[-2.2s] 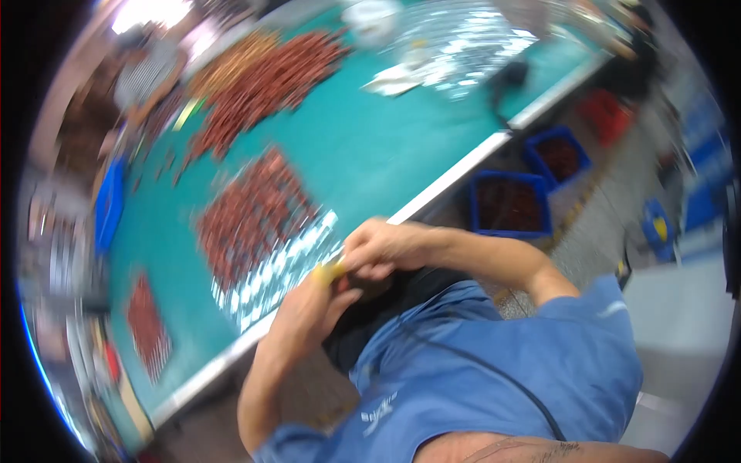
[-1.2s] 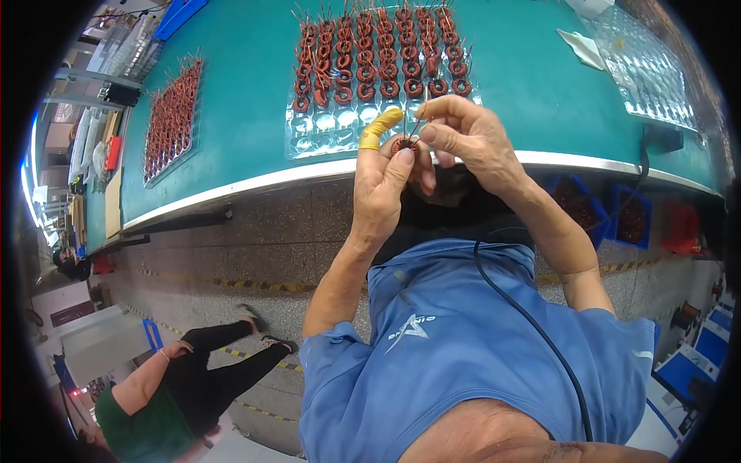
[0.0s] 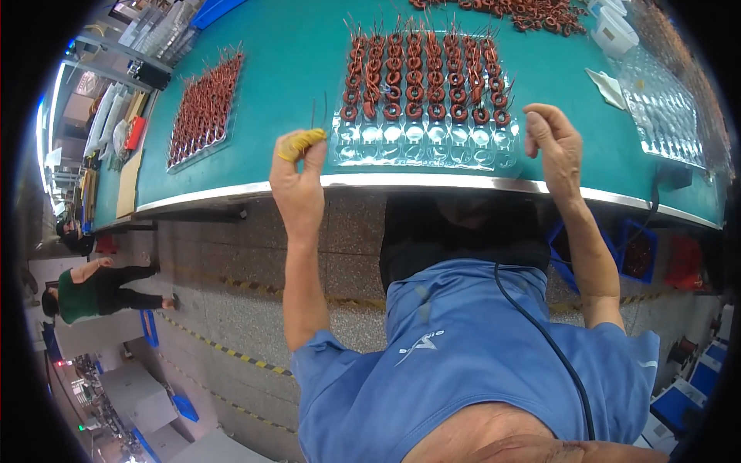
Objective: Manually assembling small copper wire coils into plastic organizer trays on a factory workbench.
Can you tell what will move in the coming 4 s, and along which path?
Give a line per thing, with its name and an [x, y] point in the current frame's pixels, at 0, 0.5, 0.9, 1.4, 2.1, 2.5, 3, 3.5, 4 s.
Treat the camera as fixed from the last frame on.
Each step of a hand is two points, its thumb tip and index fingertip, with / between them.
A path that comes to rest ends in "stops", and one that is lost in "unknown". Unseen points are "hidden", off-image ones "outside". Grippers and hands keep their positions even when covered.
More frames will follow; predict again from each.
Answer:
copper wire ring coil: [303, 152] [319, 132] [329, 119] [340, 106] [358, 131] stops
left hand: [322, 141]/[320, 135] [359, 131]/[358, 124] [352, 130]/[349, 123] [359, 137]/[355, 127] [298, 150]/[298, 136] [441, 171]/[437, 129] [456, 175]/[461, 166] [463, 170]/[477, 183] [472, 172]/[481, 176]
right hand: [531, 116]/[523, 111] [553, 121]/[546, 117] [557, 33]/[559, 18] [548, 28]/[544, 21] [558, 28]/[554, 33] [469, 149]/[464, 149] [470, 183]/[468, 158] [487, 186]/[488, 180] [482, 196]/[500, 188]

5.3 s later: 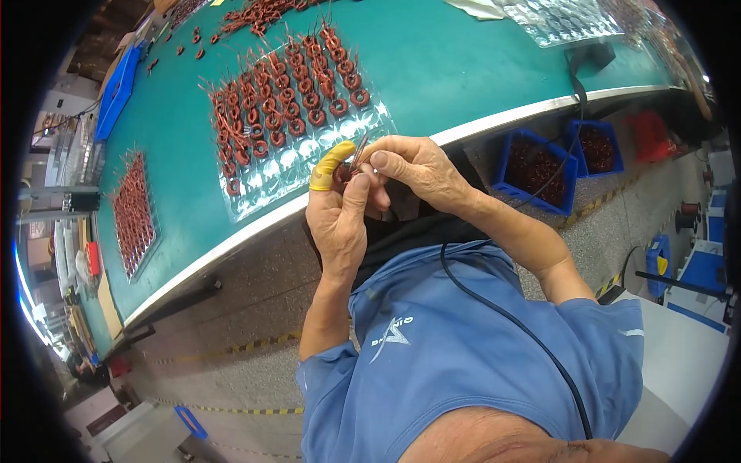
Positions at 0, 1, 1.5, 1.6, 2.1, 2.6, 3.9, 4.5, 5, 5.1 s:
copper wire ring coil: [346, 172] [337, 182] [355, 186] [351, 187] [350, 170] [362, 178] [344, 200] [339, 190] [342, 205] [343, 204]
left hand: [362, 176]/[349, 144] [334, 173]/[346, 158] [361, 188]/[363, 166] [352, 186]/[362, 168] [349, 164]/[345, 148] [366, 183]/[365, 159] [360, 208]/[340, 180] [354, 199]/[331, 171] [340, 207]/[341, 182] [342, 206]/[343, 182]
right hand: [377, 156]/[363, 164] [379, 171]/[369, 127] [375, 175]/[371, 181] [377, 184]/[375, 179] [378, 158]/[375, 178] [382, 159]/[382, 179] [358, 175]/[354, 189] [355, 169]/[366, 180] [358, 178]/[356, 178] [356, 186]/[349, 182]

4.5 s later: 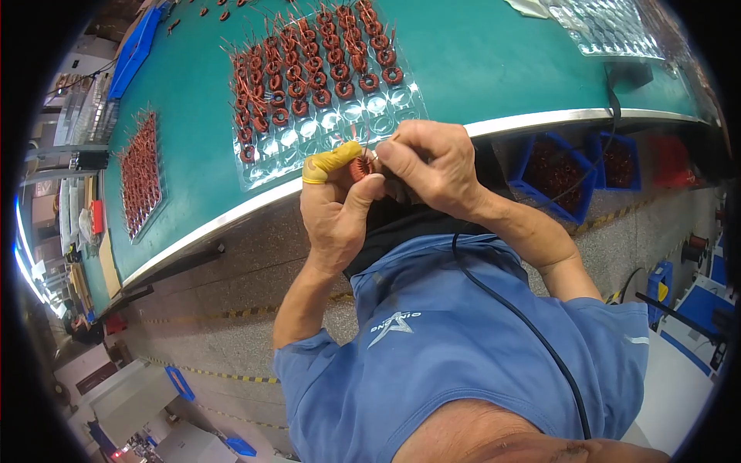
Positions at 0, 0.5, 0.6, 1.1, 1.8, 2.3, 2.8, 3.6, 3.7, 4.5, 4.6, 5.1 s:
copper wire ring coil: [360, 169] [361, 184] [362, 183] [359, 196] [371, 213] [374, 214] [365, 202] [375, 190] [376, 187] [273, 130] [260, 132] [262, 146]
left hand: [376, 179]/[353, 148] [360, 186]/[361, 160] [361, 185]/[363, 160] [359, 192]/[363, 171] [382, 214]/[376, 190] [383, 217]/[373, 194] [373, 199]/[370, 180] [377, 189]/[372, 169] [373, 190]/[362, 166] outside outside outside
right hand: [380, 148]/[389, 161] [380, 158]/[377, 158] [377, 166]/[369, 161] [400, 157]/[378, 174] [383, 194]/[397, 194] [386, 199]/[395, 188] [391, 190]/[390, 189] [387, 178]/[391, 177] [389, 175]/[393, 174] [274, 121]/[277, 117] [257, 125]/[262, 123] [265, 110]/[259, 87]

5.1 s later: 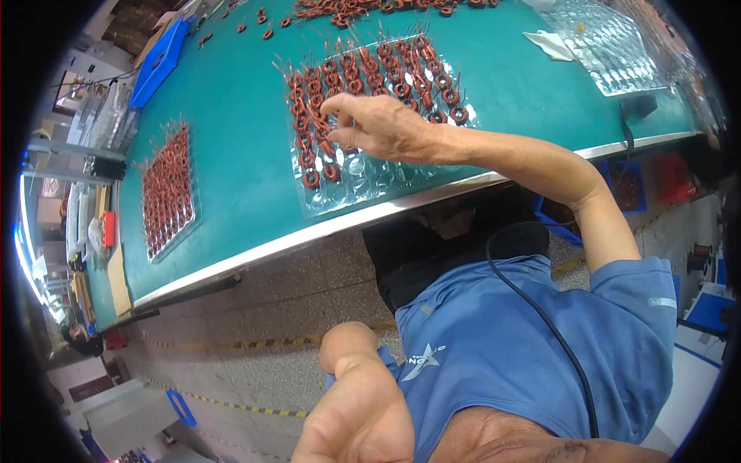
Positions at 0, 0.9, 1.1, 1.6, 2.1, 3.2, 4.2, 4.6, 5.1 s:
copper wire ring coil: hidden [456, 27] [491, 40] [452, 183] [468, 197] [450, 203] [423, 207] [423, 211] [440, 224]
left hand: outside outside outside [463, 177]/[468, 159] [470, 198]/[482, 187] [456, 201]/[459, 186] [442, 210]/[430, 184] [439, 208]/[437, 194] [448, 220]/[458, 206]
right hand: [335, 136]/[329, 112] [456, 31]/[453, 21] [484, 32]/[485, 32] [476, 163]/[459, 160] [483, 169]/[474, 166] [476, 179]/[482, 175] [452, 188]/[444, 191] [457, 176]/[450, 187] [464, 203]/[463, 196]

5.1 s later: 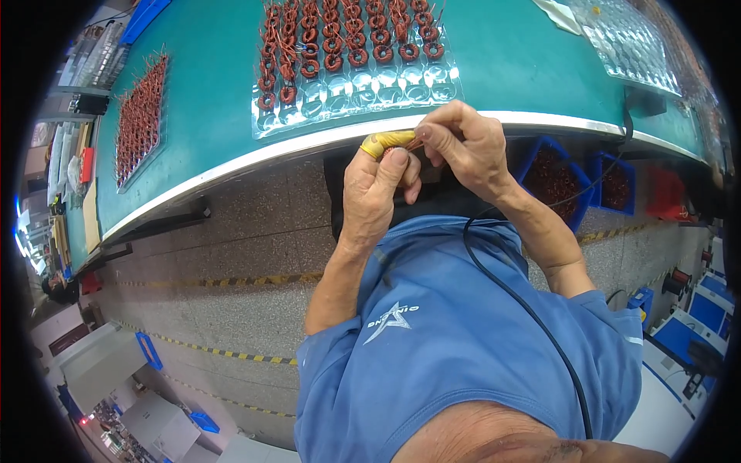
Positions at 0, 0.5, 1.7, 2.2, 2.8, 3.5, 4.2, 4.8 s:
copper wire ring coil: [391, 153] [411, 144] [411, 154] [410, 154] [408, 155] [405, 155] [389, 151] [391, 161]
left hand: [399, 148]/[416, 138] [421, 157]/[417, 127] [390, 177]/[402, 156] [403, 174]/[407, 155] [405, 172]/[409, 156] [409, 166]/[402, 133] [391, 147]/[398, 130] [392, 156]/[403, 153]
right hand: [421, 134]/[423, 128] [432, 119]/[433, 147] [434, 142]/[423, 165] [434, 150]/[424, 170] [433, 144]/[424, 163] [430, 147]/[421, 162] [411, 153]/[404, 125] [425, 117]/[410, 132]

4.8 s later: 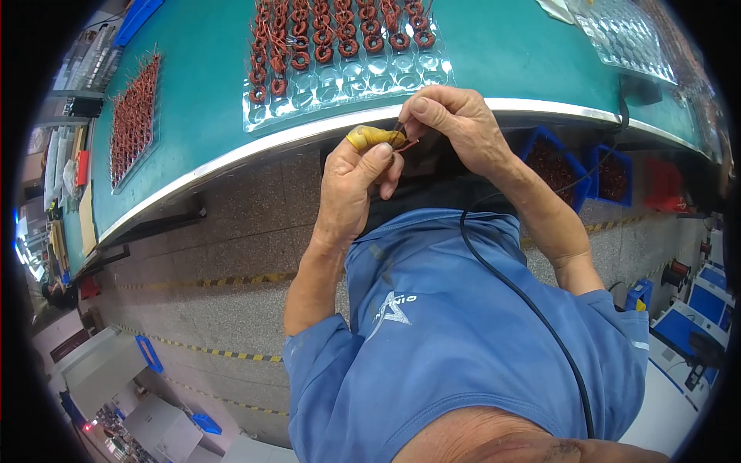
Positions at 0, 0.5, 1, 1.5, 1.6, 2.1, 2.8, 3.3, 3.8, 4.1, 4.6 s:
copper wire ring coil: [383, 148] [373, 146] [358, 139] [296, 82] [302, 79] stops
copper wire ring coil: hidden hidden hidden outside outside outside [402, 49] [402, 90] [431, 103] [414, 92] [388, 77]
left hand: [385, 144]/[396, 141] [387, 144]/[384, 127] [369, 146]/[357, 121] [326, 137]/[321, 127] [338, 120]/[333, 109] [345, 117]/[345, 105] [423, 77]/[402, 48] [415, 97]/[421, 73] [450, 113]/[446, 81] [432, 98]/[432, 78] [391, 79]/[392, 69]
right hand: [417, 103]/[403, 119] [399, 134]/[402, 113] [373, 130]/[372, 117] [299, 85]/[287, 62] [309, 43]/[302, 16] outside [435, 63]/[408, 35] [438, 81]/[422, 72] [453, 89]/[459, 79] [463, 81]/[461, 83] [450, 79]/[437, 76]

